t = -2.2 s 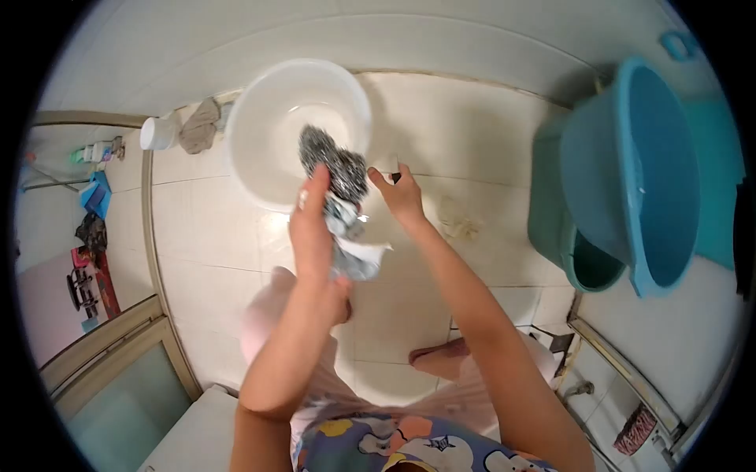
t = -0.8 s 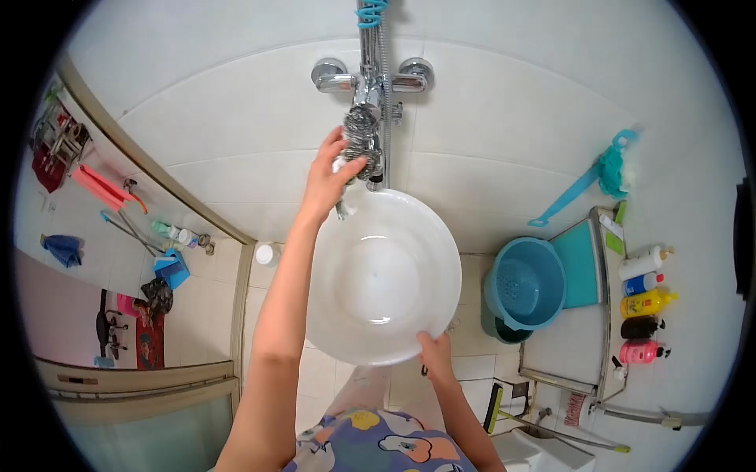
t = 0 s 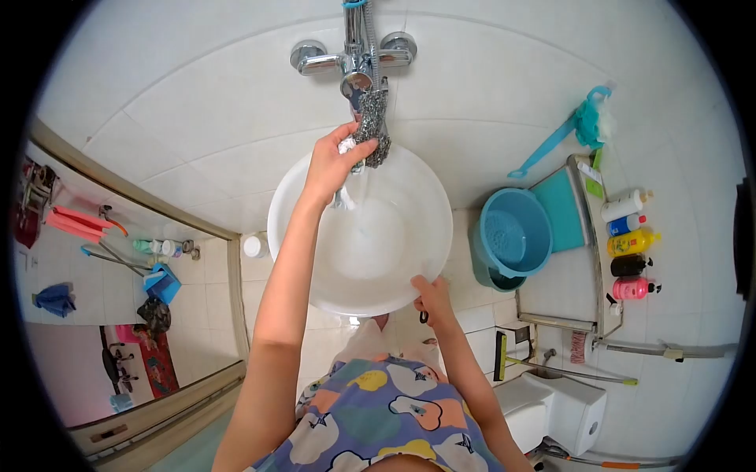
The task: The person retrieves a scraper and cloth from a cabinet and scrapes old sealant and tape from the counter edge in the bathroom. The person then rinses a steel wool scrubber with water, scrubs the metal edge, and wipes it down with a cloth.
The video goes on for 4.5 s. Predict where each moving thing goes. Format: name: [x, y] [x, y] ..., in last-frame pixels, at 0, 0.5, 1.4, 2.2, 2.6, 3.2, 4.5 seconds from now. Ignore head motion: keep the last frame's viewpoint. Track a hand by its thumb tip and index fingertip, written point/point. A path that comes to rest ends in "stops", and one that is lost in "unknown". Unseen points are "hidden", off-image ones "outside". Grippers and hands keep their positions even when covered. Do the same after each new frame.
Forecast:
white plastic basin: [361, 230] [354, 234] [359, 232] [363, 227] [361, 224] [454, 280] [483, 327]
steel wool scrubber: [372, 125] [370, 123] hidden [371, 124] [368, 121] [394, 197] [473, 318]
white patterned cloth: [346, 175] [342, 171] hidden [342, 168] [338, 169] [407, 255] [487, 304]
black-handled scraper: [423, 315] [420, 318] [424, 317] [425, 314] [426, 311] [472, 356] [472, 367]
chrome faucet handle: [356, 94] [358, 94] hidden [359, 96] [360, 97] [378, 105] hidden
right hand: [415, 277]/[412, 276] [408, 281]/[408, 283] [411, 277]/[410, 281] [413, 272]/[411, 277] [412, 269]/[409, 274] [472, 325]/[463, 320] [476, 357]/[473, 359]

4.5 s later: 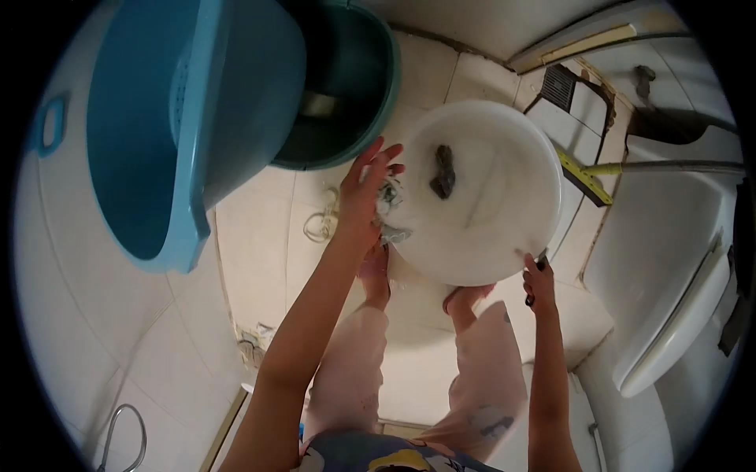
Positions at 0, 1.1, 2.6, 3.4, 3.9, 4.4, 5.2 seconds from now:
steel wool scrubber: [443, 172] [443, 172] [463, 170] [501, 180] [527, 154] hidden hidden
white patterned cloth: [390, 210] [223, 263] hidden [485, 180] [482, 162] hidden hidden
black-handled scraper: [536, 276] [322, 130] hidden [515, 212] [488, 192] stops
blue plastic tub: [183, 124] [168, 175] [161, 189] stops
green mop bucket: [337, 88] [245, 239] [137, 77] stops
left hand: [383, 152]/[391, 145] [196, 247]/[202, 237] [418, 185]/[425, 176] [492, 196]/[498, 157] [531, 157]/[525, 134] unknown
right hand: [525, 255]/[526, 255] [275, 171]/[270, 139] [466, 194]/[469, 175] [495, 189]/[501, 170] [522, 175]/[533, 134] unknown

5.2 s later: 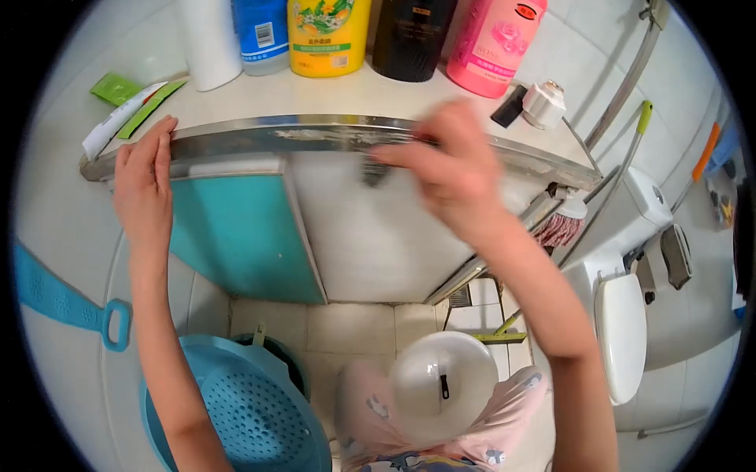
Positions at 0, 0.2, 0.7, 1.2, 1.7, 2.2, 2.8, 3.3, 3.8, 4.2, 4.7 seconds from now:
steel wool scrubber: [380, 166] [372, 166] [180, 178] [149, 180] [251, 168] [366, 165] [460, 174] [470, 173] [500, 183] [469, 177] [472, 176]
white patterned cloth: hidden hidden hidden hidden hidden [232, 160] [360, 142] [352, 132] [357, 133] [348, 136] [241, 141]
left hand: [164, 138]/[168, 118] [167, 138]/[173, 117] [136, 149]/[143, 130] [131, 155]/[136, 133] [171, 139]/[170, 124] [257, 134]/[251, 112] [399, 137]/[384, 117] [394, 131]/[374, 112] [401, 130]/[380, 112] [394, 132]/[370, 119] [275, 116]/[256, 118]
right hand: [403, 161]/[389, 153] [407, 165]/[391, 156] [190, 163]/[190, 165] [160, 160]/[145, 167] [273, 156]/[258, 150] [392, 155]/[382, 145] [478, 165]/[472, 163] [487, 154]/[478, 153] [524, 173]/[520, 173] [489, 163]/[477, 162] [498, 162]/[489, 160]

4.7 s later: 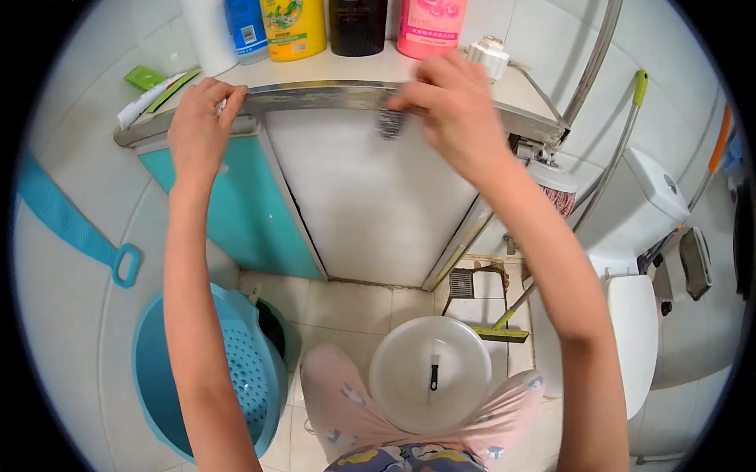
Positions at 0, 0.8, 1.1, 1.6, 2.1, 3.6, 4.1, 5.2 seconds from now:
steel wool scrubber: [392, 120] [301, 123] [370, 120] [354, 138] [321, 163] [194, 122] [195, 123] [334, 105]
white patterned cloth: [221, 107] [178, 128] [175, 128] [248, 154] [344, 236] [422, 116] [426, 115] [451, 130]
left hand: [243, 89]/[234, 93] [183, 114]/[184, 101] [178, 115]/[180, 104] [259, 140]/[248, 124] [309, 154]/[307, 147] [195, 119]/[183, 118] [186, 133]/[194, 113] [312, 115]/[331, 92]
right hand: [422, 108]/[404, 104] [315, 103]/[304, 108] [387, 106]/[366, 106] [378, 137]/[361, 135] [348, 190]/[359, 141] [450, 96]/[435, 70] [454, 94]/[438, 67] [496, 119]/[468, 89]

